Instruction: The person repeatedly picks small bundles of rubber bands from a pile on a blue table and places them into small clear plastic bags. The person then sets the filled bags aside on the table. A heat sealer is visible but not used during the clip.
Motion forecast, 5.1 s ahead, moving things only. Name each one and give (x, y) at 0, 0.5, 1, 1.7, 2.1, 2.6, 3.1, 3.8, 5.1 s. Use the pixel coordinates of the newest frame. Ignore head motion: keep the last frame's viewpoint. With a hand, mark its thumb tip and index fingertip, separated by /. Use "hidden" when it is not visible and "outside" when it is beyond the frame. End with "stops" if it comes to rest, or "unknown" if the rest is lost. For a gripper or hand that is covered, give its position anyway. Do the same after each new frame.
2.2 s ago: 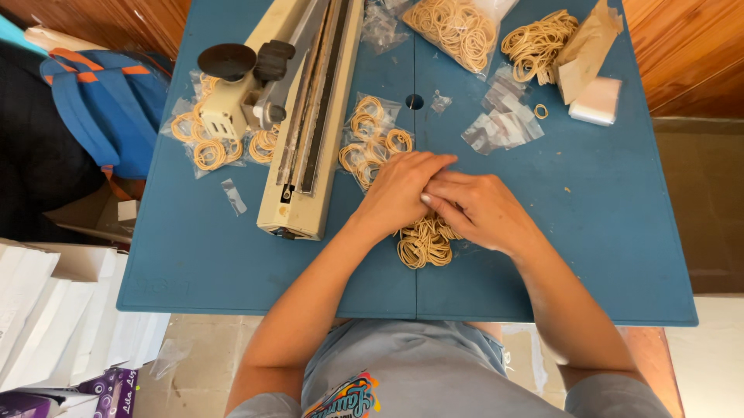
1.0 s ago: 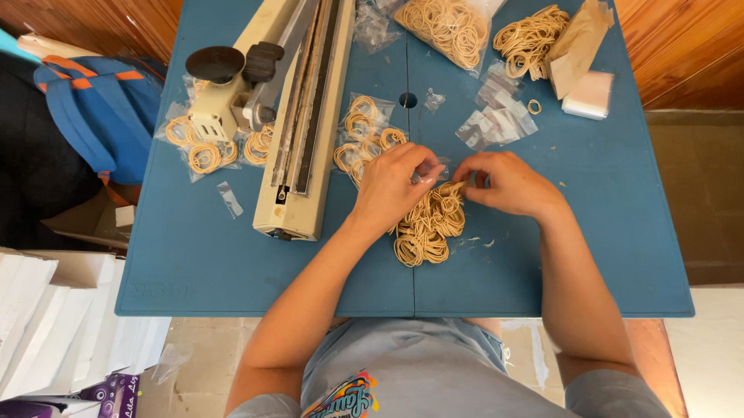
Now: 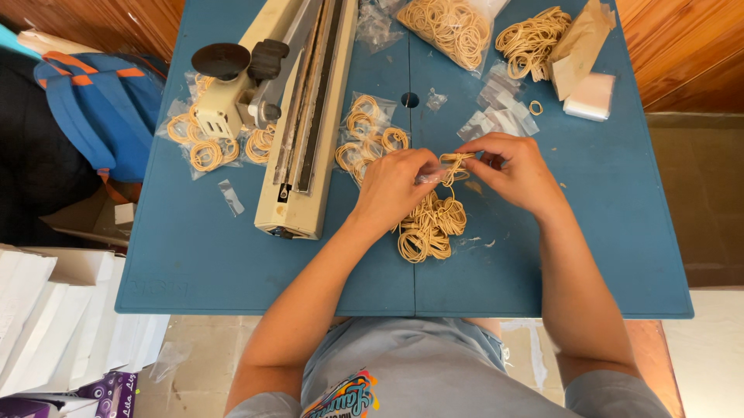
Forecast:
small clear plastic bag: (430, 175) (432, 179) (432, 178) (431, 179) (431, 180) (430, 179) (432, 180) (418, 165) (415, 164)
small bundle of rubber bands: (455, 167) (459, 172) (458, 190) (458, 184) (456, 192) (467, 179) (464, 172) (443, 156) (449, 157)
left hand: (441, 174)/(437, 170) (442, 179)/(444, 176) (443, 179)/(448, 177) (444, 179)/(450, 177) (442, 179)/(448, 177) (441, 181)/(447, 177) (447, 183)/(452, 178) (435, 164)/(434, 165) (437, 160)/(436, 164)
right hand: (468, 163)/(461, 152) (478, 175)/(467, 166) (476, 188)/(459, 184) (458, 168)/(453, 164) (471, 199)/(458, 186) (480, 181)/(469, 166) (458, 174)/(454, 160) (442, 158)/(443, 143) (451, 156)/(459, 138)

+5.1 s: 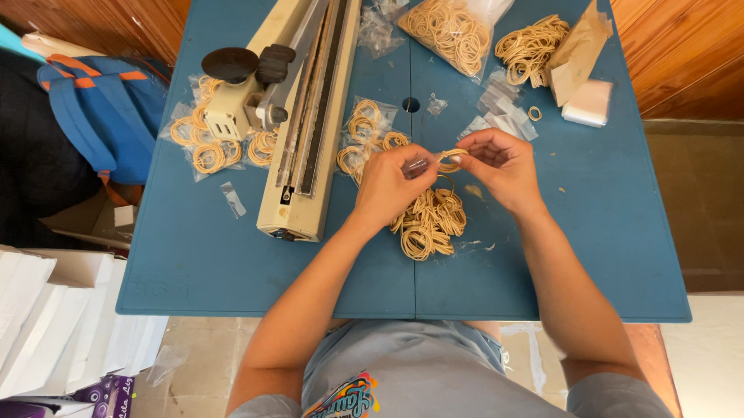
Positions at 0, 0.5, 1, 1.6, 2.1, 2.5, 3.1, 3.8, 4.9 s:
small clear plastic bag: (416, 167) (418, 168) (420, 167) (435, 180) (413, 163) (425, 172) (433, 169) (430, 171) (430, 176)
small bundle of rubber bands: (450, 160) (447, 172) (450, 163) (450, 153) (479, 147) (485, 162) (480, 175) (472, 171) (463, 167)
left hand: (437, 164)/(437, 167) (438, 168)/(438, 169) (441, 164)/(442, 163) (446, 175)/(448, 167) (448, 166)/(442, 153) (447, 182)/(448, 162) (442, 166)/(451, 157) (430, 165)/(440, 157) (432, 174)/(437, 162)
right hand: (452, 160)/(459, 142) (444, 190)/(443, 160) (446, 160)/(449, 145) (453, 153)/(457, 138) (474, 145)/(480, 137) (469, 165)/(475, 145) (462, 171)/(456, 162) (464, 169)/(448, 166) (471, 178)/(446, 176)

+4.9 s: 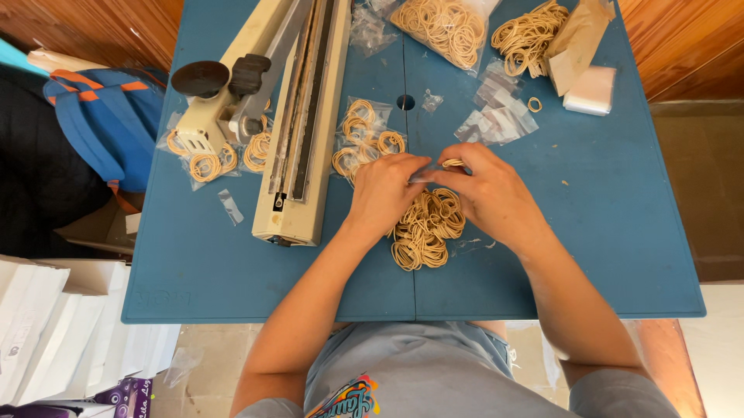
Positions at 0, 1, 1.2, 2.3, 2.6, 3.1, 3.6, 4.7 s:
small bundle of rubber bands: (455, 166) (446, 184) (442, 180) (430, 174) (419, 176) (409, 166) (419, 188) (418, 175)
left hand: (425, 174)/(430, 161) (430, 186)/(434, 162) (434, 183)/(436, 162) (439, 179)/(436, 164) (441, 181)/(443, 168) (436, 159)/(440, 152) (444, 172)/(453, 157) (445, 187)/(448, 154)
right hand: (463, 177)/(437, 175) (438, 178)/(431, 176) (440, 173)/(437, 170) (443, 173)/(444, 159) (440, 170)/(436, 168) (442, 169)/(439, 148) (431, 178)/(437, 167) (444, 169)/(433, 165)

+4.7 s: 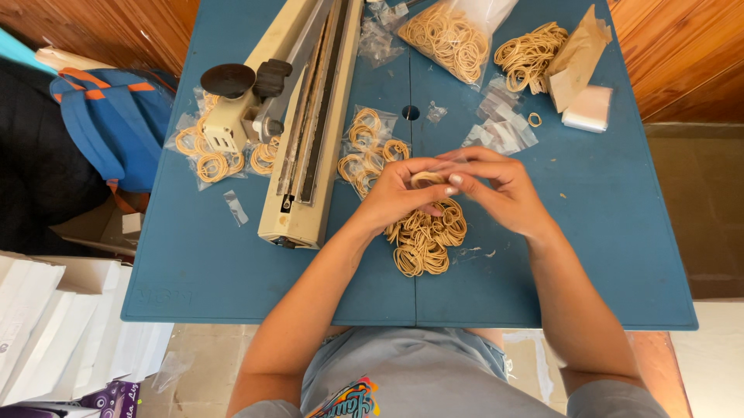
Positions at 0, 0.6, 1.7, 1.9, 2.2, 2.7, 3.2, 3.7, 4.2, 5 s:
small clear plastic bag: (435, 175) (423, 154) (403, 165) (398, 178) stops
small bundle of rubber bands: (429, 180) (417, 162) (402, 167) (398, 178) stops
bunch of empty clear plastic bags: (501, 135) (501, 135) (501, 135) (501, 135) (501, 135) (485, 145) (442, 181) (448, 186) (449, 181) (525, 151)
small clear plastic bag: hidden hidden hidden hidden hidden hidden (433, 173) (431, 154) (424, 142) (419, 139)
left hand: (451, 194)/(454, 163) (425, 148)/(428, 143) (396, 150)/(379, 121) (385, 154)/(373, 123) (379, 157)/(377, 133) (398, 152)/(394, 135) (435, 184)/(434, 158) (427, 159)/(429, 149) (418, 149)/(418, 140) (415, 145)/(412, 134)
right hand: (451, 176)/(440, 172) (457, 162)/(459, 141) (469, 149)/(468, 138) (513, 126)/(513, 119) (499, 147)/(496, 138) (486, 165)/(482, 155) (449, 179)/(440, 166) (439, 195)/(434, 169) (453, 185)/(452, 156) (535, 143)/(547, 128)

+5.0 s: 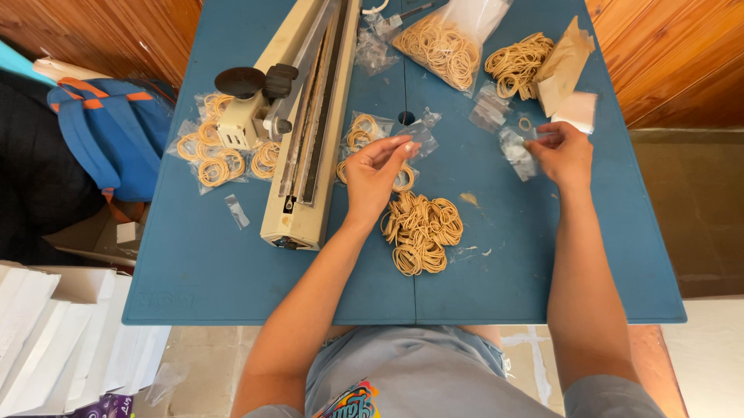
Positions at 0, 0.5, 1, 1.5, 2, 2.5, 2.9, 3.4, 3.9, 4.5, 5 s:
small clear plastic bag: (418, 140) (430, 148) (436, 157) (440, 161) (448, 176) (426, 182) (425, 196) (424, 194) (424, 182) (424, 183) (414, 177)
small bundle of rubber bands: hidden hidden hidden hidden hidden hidden hidden hidden hidden (445, 199) (438, 177)
left hand: (415, 146)/(412, 136) (429, 158)/(425, 148) (432, 161)/(432, 153) (431, 163)/(434, 157) (448, 177)/(447, 158) (435, 189)/(439, 149) (438, 196)/(447, 168) (432, 190)/(436, 181) (441, 179)/(432, 178) (440, 177)/(431, 178) (436, 170)/(425, 173)
right hand: (528, 146)/(538, 132) (468, 143)/(469, 135) (445, 167)/(452, 158) (449, 165)/(450, 153) (440, 195)/(430, 170) (456, 181)/(426, 182) (449, 194)/(427, 193) (447, 201)/(423, 199) (472, 224)/(460, 206) (453, 201)/(450, 192) (442, 176)/(439, 172)

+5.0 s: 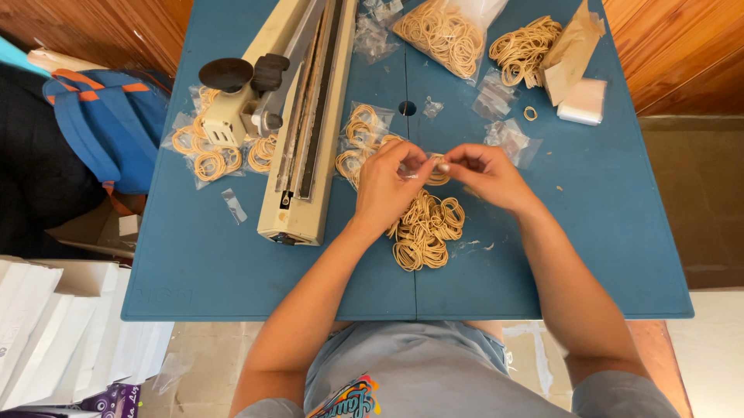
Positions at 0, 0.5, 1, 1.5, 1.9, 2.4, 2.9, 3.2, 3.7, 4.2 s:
small clear plastic bag: (412, 170) (410, 172) (414, 174) (419, 175) (415, 164) (417, 173) (422, 177) stops
small bundle of rubber bands: (437, 170) (446, 168) (446, 177) (450, 177) (437, 154) (452, 162) (472, 165) (466, 173) (448, 186) (452, 174)
left hand: (434, 162)/(423, 165) (445, 169)/(439, 164) (446, 179)/(442, 174) (447, 182)/(446, 177) (429, 151)/(427, 147) (446, 177)/(444, 175) (450, 188)/(447, 171) (440, 182)/(439, 166) (428, 179)/(431, 160) (448, 190)/(452, 153)
right hand: (441, 168)/(439, 164) (452, 165)/(448, 163) (448, 160)/(446, 154) (453, 148)/(460, 136) (457, 148)/(438, 152) (455, 149)/(449, 155) (455, 161)/(465, 165) (445, 174)/(457, 178) (435, 187)/(440, 183) (440, 178)/(443, 168)

